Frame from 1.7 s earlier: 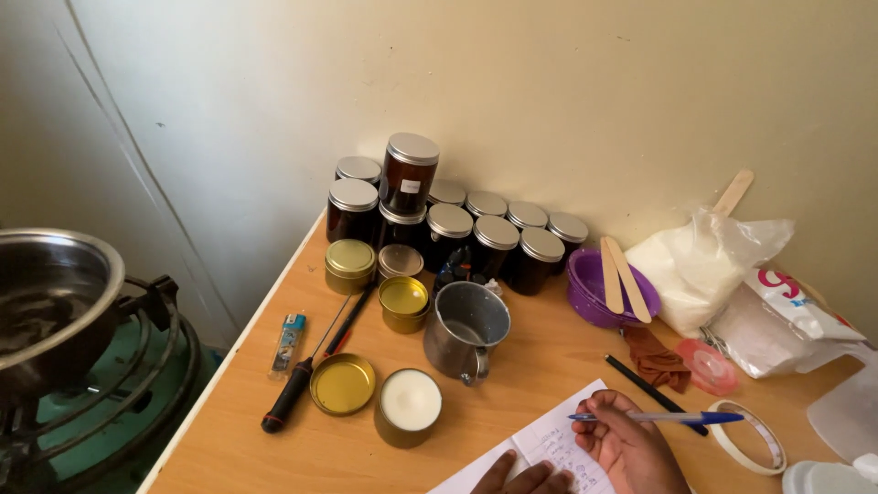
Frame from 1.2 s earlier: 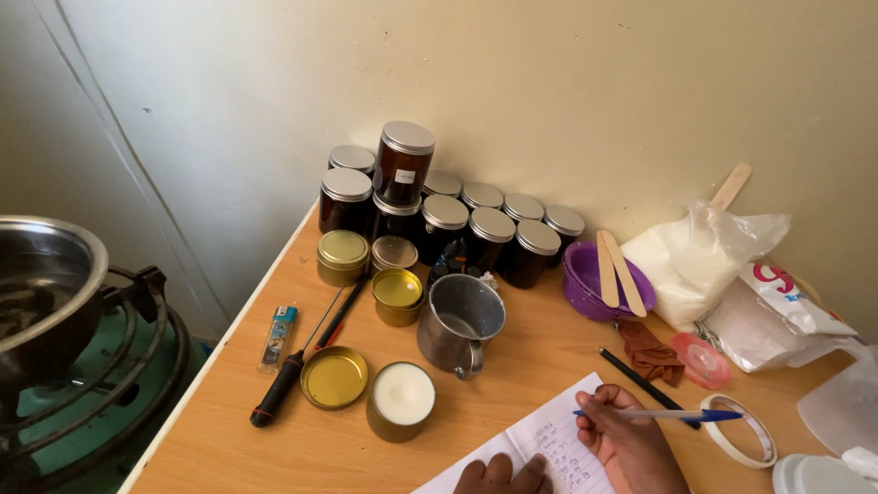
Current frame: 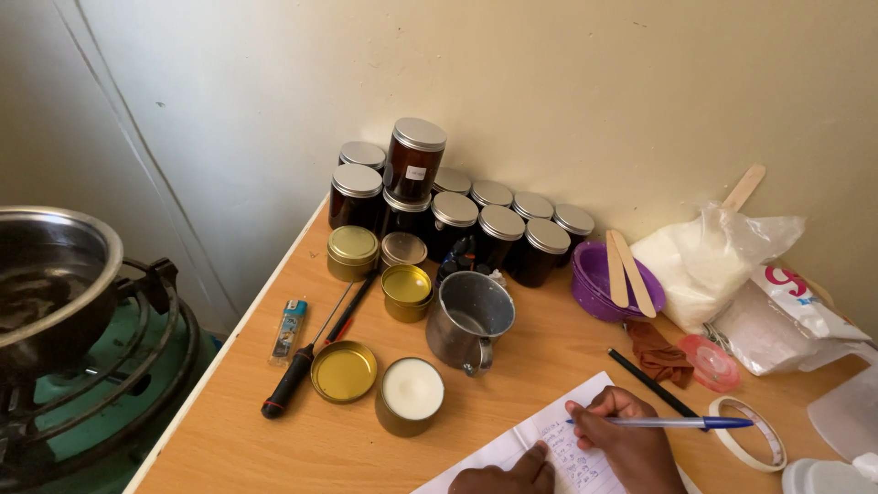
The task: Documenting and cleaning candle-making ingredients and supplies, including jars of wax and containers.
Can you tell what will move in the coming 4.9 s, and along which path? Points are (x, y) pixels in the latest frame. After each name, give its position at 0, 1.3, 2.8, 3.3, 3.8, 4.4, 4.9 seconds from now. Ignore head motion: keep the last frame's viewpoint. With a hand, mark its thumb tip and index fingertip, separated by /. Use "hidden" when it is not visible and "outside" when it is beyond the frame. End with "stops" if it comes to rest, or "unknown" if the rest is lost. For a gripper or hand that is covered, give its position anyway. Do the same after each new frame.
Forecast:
left hand: (552, 487)/(548, 453) outside/(552, 460) (553, 490)/(548, 451) outside/(551, 456) outside/(552, 463) outside/(550, 467) outside/(550, 468)

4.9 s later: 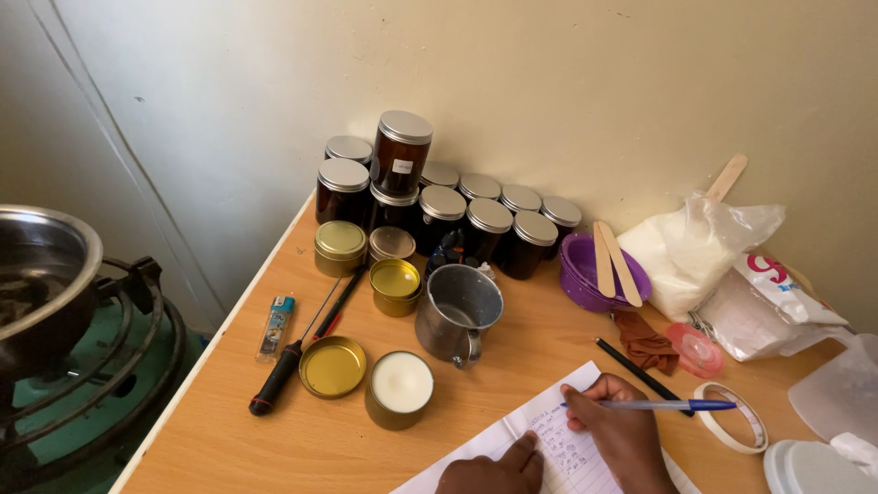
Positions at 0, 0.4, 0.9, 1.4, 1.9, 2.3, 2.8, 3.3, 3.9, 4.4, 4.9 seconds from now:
blue ballpoint pen: (648, 405) (654, 407) (662, 404) (689, 446) (668, 450) (649, 443) (654, 456) (653, 449) (653, 452) (651, 453) (658, 449)
open lined notebook: (528, 446) (528, 446) (528, 446) (514, 436) stops
left hand: outside/(542, 458) outside/(542, 457) outside/(541, 453) (519, 488)/(531, 442) (559, 487)/(550, 464) outside/(558, 484) outside/(552, 485) stops
right hand: (563, 388)/(581, 410) (566, 391)/(584, 411) (577, 383)/(597, 399) (598, 418)/(628, 433) (568, 429)/(594, 450) (550, 434)/(582, 456) (552, 439)/(583, 460) (555, 437)/(588, 457) (551, 436)/(582, 457) (552, 434)/(584, 456) (559, 430)/(591, 456)

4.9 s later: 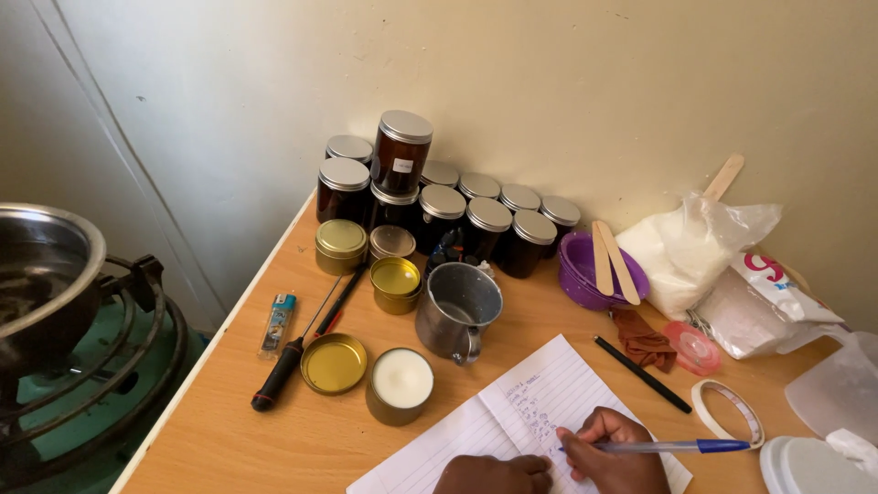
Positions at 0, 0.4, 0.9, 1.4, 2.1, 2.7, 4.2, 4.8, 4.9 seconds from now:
blue ballpoint pen: (654, 447) (654, 449) (658, 448) (656, 443) (665, 443) (662, 440) (678, 442) stops
gold tin filled with white wax: (399, 384) (399, 384) (399, 384) (399, 384) (399, 384) (399, 384) (533, 414) (514, 399) (513, 399)
left hand: outside/(548, 485) outside/(547, 489) outside/(547, 488) outside/(547, 486) outside/(547, 487) outside/(549, 488) (561, 464)/(519, 373) (543, 448)/(498, 367) (542, 448)/(497, 367)
right hand: (557, 430)/(588, 454) (556, 432)/(586, 455) (559, 428)/(588, 453) (562, 424)/(586, 449) (568, 421)/(591, 447) (569, 421)/(595, 445) (582, 413)/(602, 435) stops

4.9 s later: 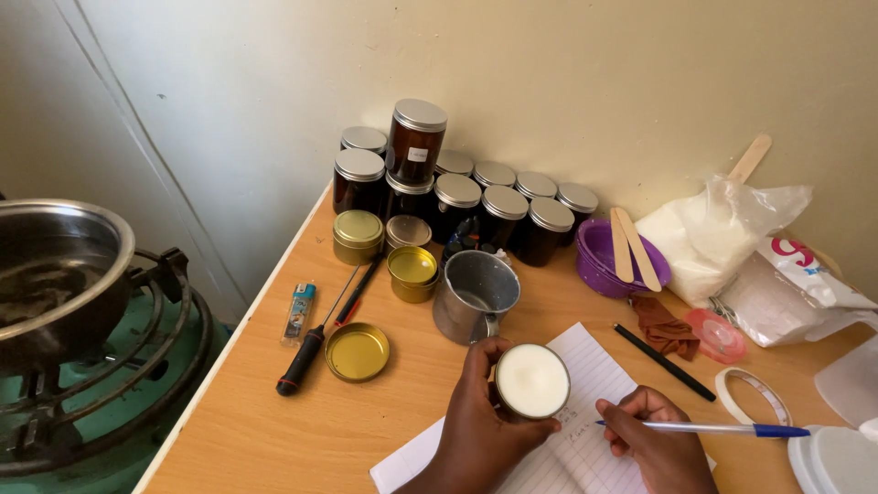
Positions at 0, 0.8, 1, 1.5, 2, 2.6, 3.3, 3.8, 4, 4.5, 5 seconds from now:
blue ballpoint pen: (702, 427) (681, 423) (654, 488) outside (618, 476) (631, 472) (637, 473) (711, 415) (690, 423) (658, 415) (650, 408)
gold tin filled with white wax: (530, 383) (523, 379) (518, 373) (512, 371) stops
left hand: (559, 430)/(514, 352) (554, 427)/(512, 350) (552, 418)/(509, 346) (544, 419)/(503, 342) (546, 409)/(502, 336) (546, 414)/(504, 340) (547, 410)/(505, 339) (545, 411)/(498, 340) stops
right hand: (600, 401)/(621, 421) (616, 426)/(613, 443) (579, 449)/(567, 427) (534, 408)/(512, 404) (565, 409)/(545, 398) (579, 400)/(563, 389) (584, 396)/(574, 377) (624, 387)/(607, 386) (612, 400)/(604, 394) (581, 398)/(583, 401) (594, 382)/(588, 398)

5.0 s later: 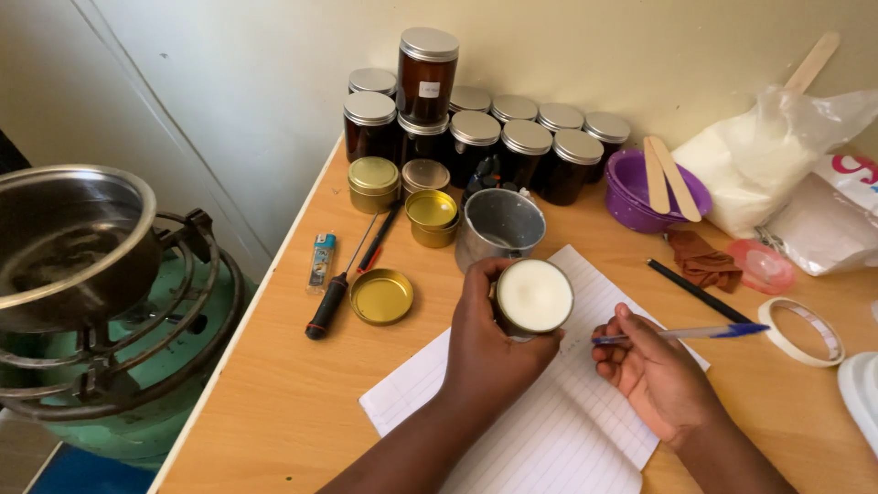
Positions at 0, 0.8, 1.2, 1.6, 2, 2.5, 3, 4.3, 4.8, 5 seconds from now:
blue ballpoint pen: (680, 335) (664, 344) (667, 348) (669, 345) (668, 344) (670, 344) (671, 343) (680, 337) stops
right hand: (620, 312)/(614, 328) (568, 343)/(596, 357) (568, 344)/(595, 358) (570, 343)/(597, 356) (572, 340)/(596, 357) (572, 339)/(598, 355) (575, 336)/(599, 354) (583, 328)/(605, 348) stops

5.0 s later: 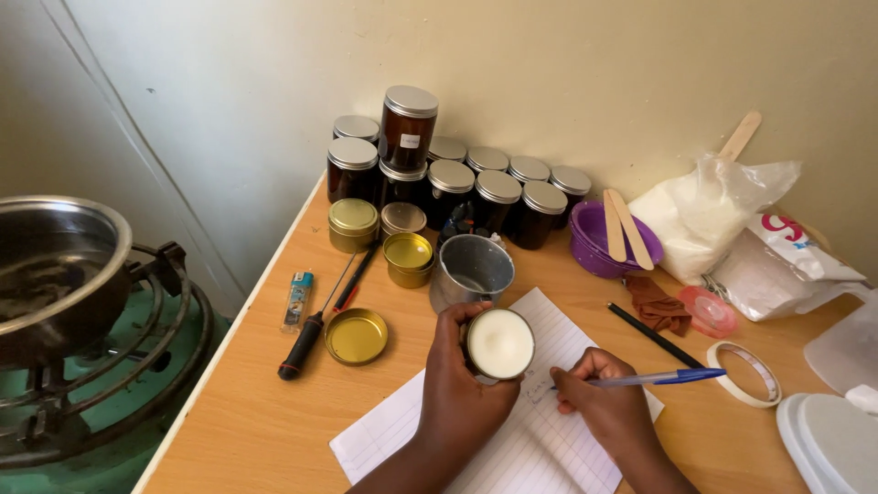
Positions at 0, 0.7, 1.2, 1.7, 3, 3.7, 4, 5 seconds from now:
blue ballpoint pen: (638, 379) (648, 377) (642, 370) (641, 373) (643, 373) (646, 371) (647, 371) (611, 366)
gold tin filled with white wax: (498, 346) (498, 345) (498, 345) (498, 345) (498, 346) (499, 345) (498, 346) (463, 320)
left hand: (522, 375)/(484, 309) (520, 374)/(484, 310) (521, 374)/(484, 309) (521, 374)/(484, 309) (520, 374)/(485, 309) (524, 372)/(486, 310) (520, 372)/(484, 309) (491, 340)/(445, 285)
right hand: (554, 368)/(575, 388) (559, 361)/(580, 382) (557, 363)/(578, 377) (554, 364)/(578, 380) (560, 360)/(581, 379) (563, 359)/(583, 378) (562, 357)/(584, 378) (602, 434)/(603, 419)

